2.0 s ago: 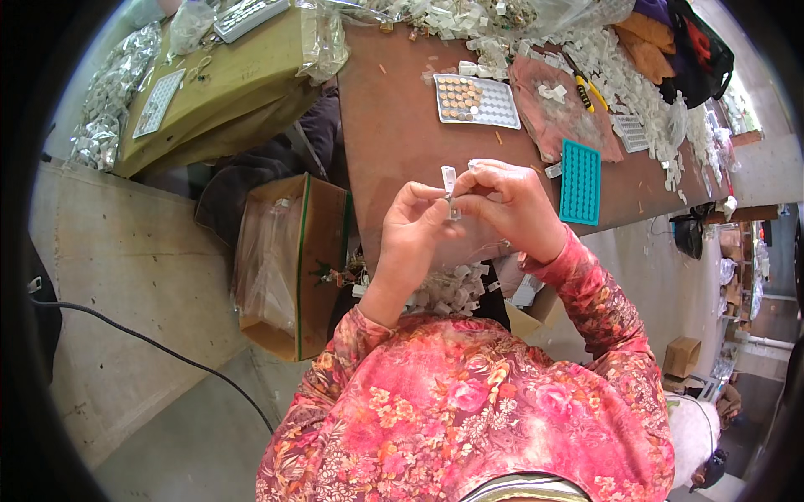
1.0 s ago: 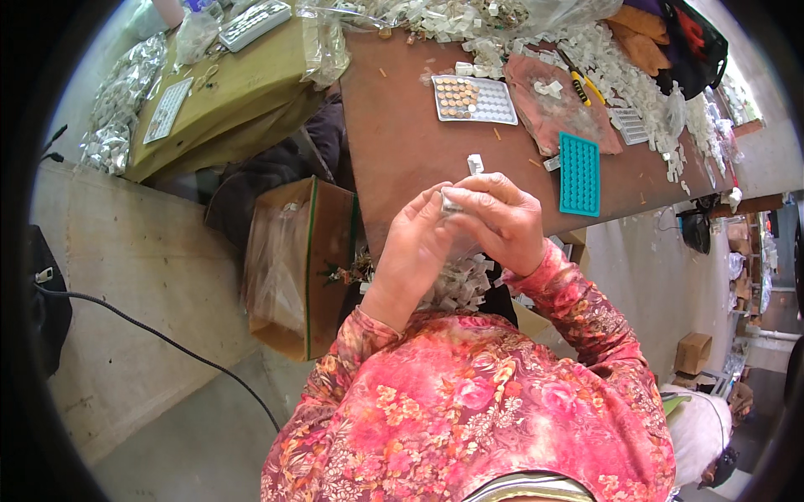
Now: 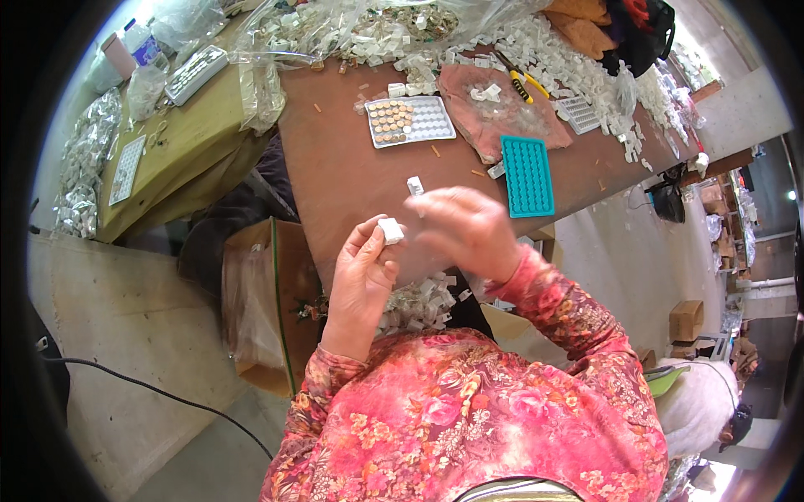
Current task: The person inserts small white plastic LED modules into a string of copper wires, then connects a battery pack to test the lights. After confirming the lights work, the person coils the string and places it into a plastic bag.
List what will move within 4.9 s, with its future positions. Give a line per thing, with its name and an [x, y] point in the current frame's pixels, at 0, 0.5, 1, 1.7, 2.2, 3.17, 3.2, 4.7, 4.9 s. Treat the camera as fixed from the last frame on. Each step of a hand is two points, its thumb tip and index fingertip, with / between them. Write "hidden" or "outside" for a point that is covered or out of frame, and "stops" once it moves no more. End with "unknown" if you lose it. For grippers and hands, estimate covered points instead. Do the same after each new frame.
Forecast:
white plastic battery case: [391, 231] [392, 236] [391, 239] [399, 234] [406, 234] [404, 248] [404, 248] [407, 244] [401, 242]
left hand: [373, 233]/[382, 218] [375, 238]/[380, 223] [377, 242]/[381, 230] [383, 233]/[392, 220] [393, 232]/[401, 220] [392, 228]/[402, 226] [392, 228]/[402, 226] [396, 226]/[403, 227] [387, 223]/[396, 226]
right hand: [426, 234]/[422, 208] [489, 125]/[488, 121] [495, 126]/[493, 118] [409, 218]/[408, 216] [416, 210]/[417, 211] [417, 222]/[405, 222] [417, 222]/[406, 222] [415, 232]/[415, 232] [435, 214]/[433, 214]

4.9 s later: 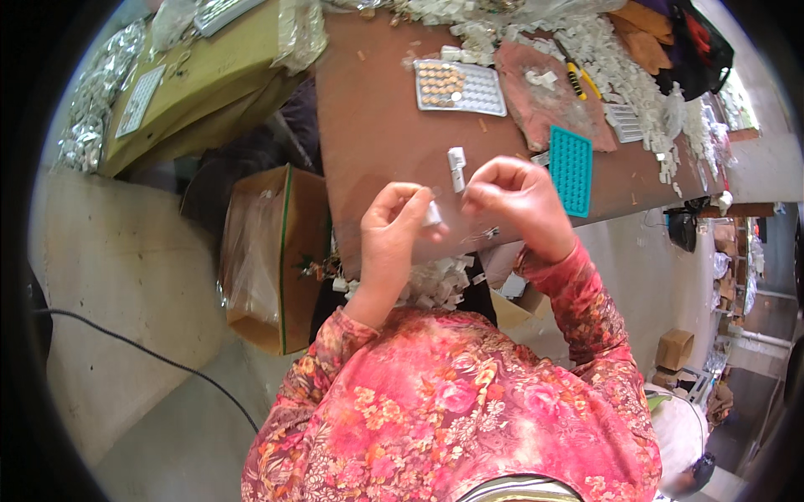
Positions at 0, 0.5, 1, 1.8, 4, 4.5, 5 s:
white plastic battery case: [432, 215] [429, 215] [438, 217] [433, 204] [395, 177] [404, 179] [412, 182]
left hand: [421, 191]/[429, 196] [419, 193]/[427, 200] [430, 199]/[434, 200] [416, 194]/[431, 184] [392, 186]/[395, 166] [390, 184]/[384, 158] [401, 192]/[398, 173]
right hand: [475, 192]/[472, 192] [545, 114]/[549, 110] [449, 206]/[449, 202] [455, 200]/[458, 193] [748, 89]/[750, 81] [422, 240]/[414, 235] [428, 210]/[429, 202]

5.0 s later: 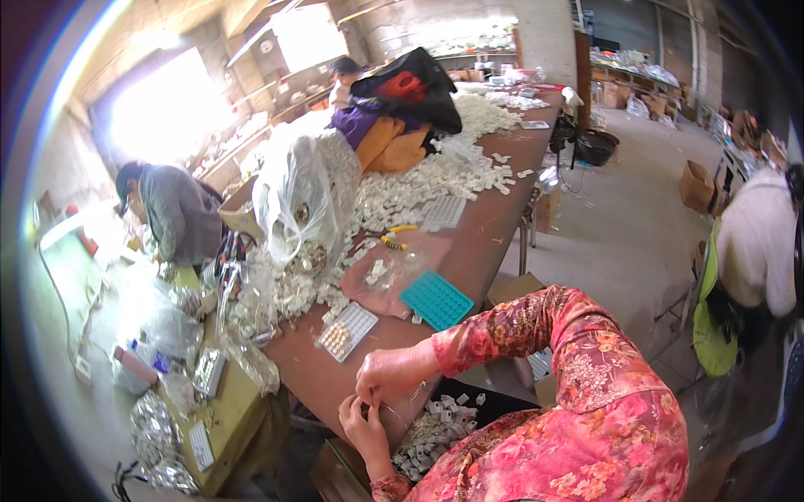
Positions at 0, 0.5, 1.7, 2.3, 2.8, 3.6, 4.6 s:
right hand: [379, 404]/[376, 400] [378, 377]/[373, 378] [387, 390]/[378, 386] [387, 387]/[379, 386] [381, 386]/[376, 381] [386, 387]/[381, 386] [385, 377]/[380, 375]

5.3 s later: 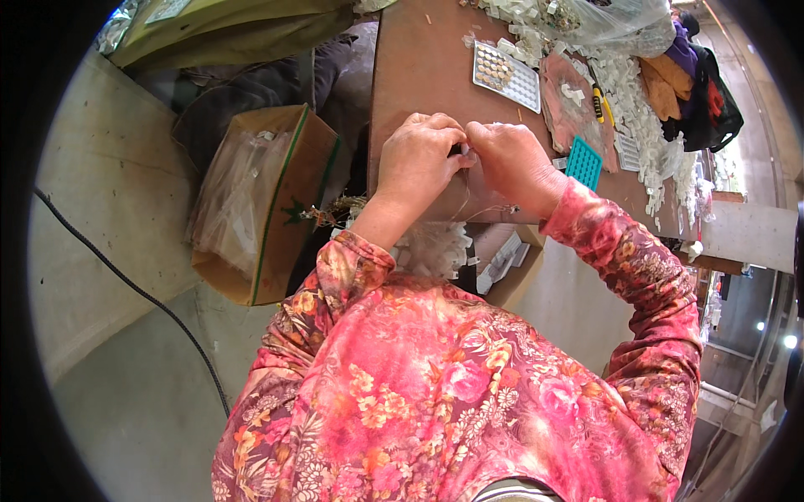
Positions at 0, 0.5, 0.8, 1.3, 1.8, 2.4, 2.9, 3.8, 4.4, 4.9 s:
white plastic battery case: [465, 149] [467, 152] [467, 153] [467, 152] [467, 152] [466, 154] [465, 155] [454, 158] stops
left hand: [463, 158]/[459, 141] [463, 160]/[460, 143] [463, 160]/[459, 143] [464, 160]/[459, 145] [464, 161]/[461, 143] [462, 158]/[458, 142] [460, 167]/[461, 146] [451, 150]/[459, 139] stops
right hand: [478, 155]/[476, 143] [488, 148]/[488, 143] [485, 149]/[486, 143] [484, 151]/[483, 144] [488, 148]/[486, 145] [478, 156]/[475, 145] [525, 147]/[525, 142] [512, 87]/[511, 82] [592, 153]/[592, 147] [556, 127]/[556, 123]

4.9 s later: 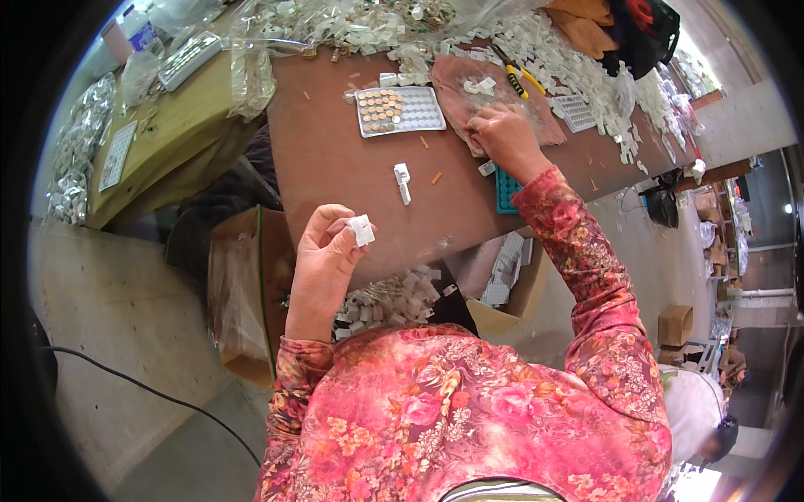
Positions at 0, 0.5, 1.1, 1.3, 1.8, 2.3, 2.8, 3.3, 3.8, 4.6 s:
white plastic battery case: [361, 231] [395, 214] [401, 221] [402, 225] [400, 218] [396, 219] [392, 215] [326, 251] [310, 331] hidden
small LED circuit module with copper wire: [445, 243] [445, 243] [445, 243] [445, 243] [445, 243] [445, 243] [445, 243] [441, 237] [422, 227] [403, 288]
left hand: [347, 230]/[348, 214] [380, 213]/[385, 201] [390, 215]/[392, 208] [393, 214]/[394, 211] [385, 212]/[391, 205] [378, 211]/[387, 205] [372, 211]/[383, 202] [327, 264]/[314, 228] [315, 340]/[309, 318] [375, 195]/[391, 178]
right hand: [475, 130]/[474, 125] [450, 162]/[438, 158] [415, 222]/[385, 202] [421, 226]/[381, 207] [415, 215]/[414, 205] [407, 216]/[408, 208] [416, 205]/[416, 193] [455, 239]/[451, 231] [430, 233]/[422, 222] [411, 288]/[403, 268]

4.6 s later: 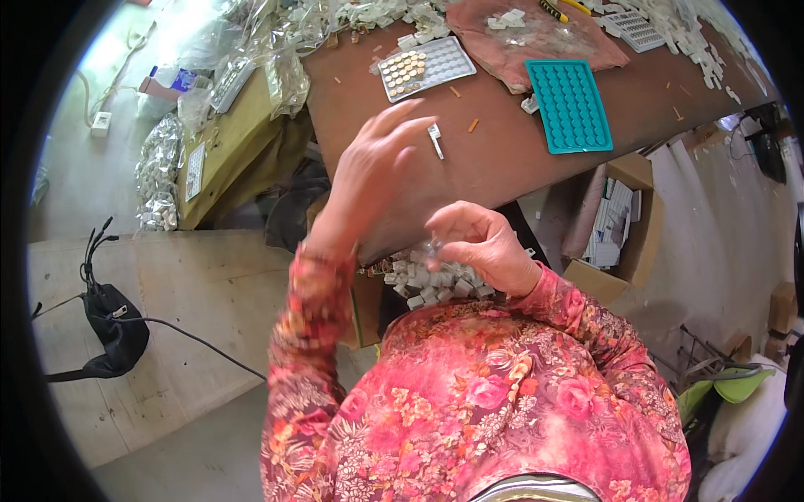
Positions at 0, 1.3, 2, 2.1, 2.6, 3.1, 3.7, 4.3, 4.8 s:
white plastic battery case: [436, 139] [375, 194] [384, 201] [374, 191] [367, 194] [370, 198] [360, 198] [361, 190] [395, 163]
small LED circuit module with copper wire: [432, 248] [393, 202] [387, 215] [379, 201] [374, 199] [376, 205] [368, 202] [372, 195] [403, 171]
left hand: [403, 157]/[415, 137] [390, 212]/[380, 202] [391, 217]/[383, 203] [384, 208]/[376, 199] [382, 202]/[374, 202] [384, 207]/[373, 205] [368, 205]/[368, 203] [362, 198]/[369, 193] [397, 173]/[401, 168]
right hand: [441, 248]/[431, 226] [412, 196]/[406, 198] [390, 209]/[392, 206] [387, 199]/[392, 206] [397, 216]/[403, 215] [405, 213]/[408, 209] [407, 220]/[406, 216] [433, 138]/[435, 130] [438, 51]/[436, 46]

